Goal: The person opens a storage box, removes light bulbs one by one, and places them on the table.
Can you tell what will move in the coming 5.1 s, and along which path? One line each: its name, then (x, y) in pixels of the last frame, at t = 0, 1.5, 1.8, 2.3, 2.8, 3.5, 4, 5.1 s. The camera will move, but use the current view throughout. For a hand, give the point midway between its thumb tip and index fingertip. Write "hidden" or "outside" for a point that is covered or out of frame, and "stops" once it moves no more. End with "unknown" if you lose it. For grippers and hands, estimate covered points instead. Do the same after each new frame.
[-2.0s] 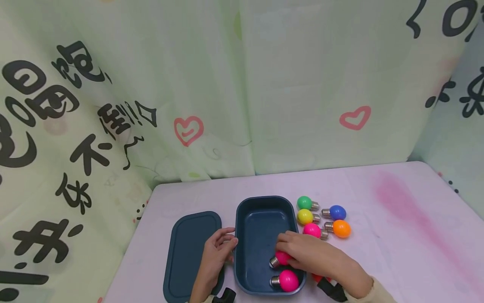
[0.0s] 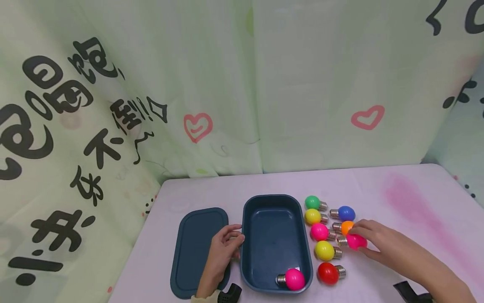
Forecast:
pink light bulb: (293, 279) (293, 279) (293, 279) (293, 279) (292, 280) (288, 277) (290, 270) (314, 251)
right hand: (357, 247) (332, 247) (318, 247) (301, 259) (293, 271) (292, 277) (293, 272) (319, 257)

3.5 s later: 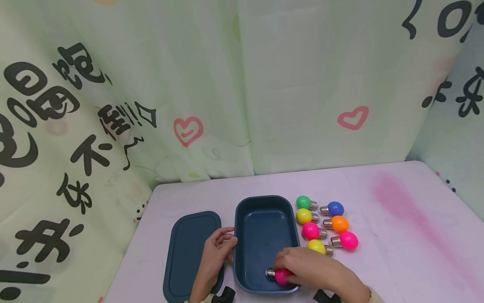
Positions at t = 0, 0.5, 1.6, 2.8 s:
pink light bulb: (281, 276) (283, 269) (306, 250) (348, 255)
right hand: (285, 276) (286, 271) (311, 255) (347, 262)

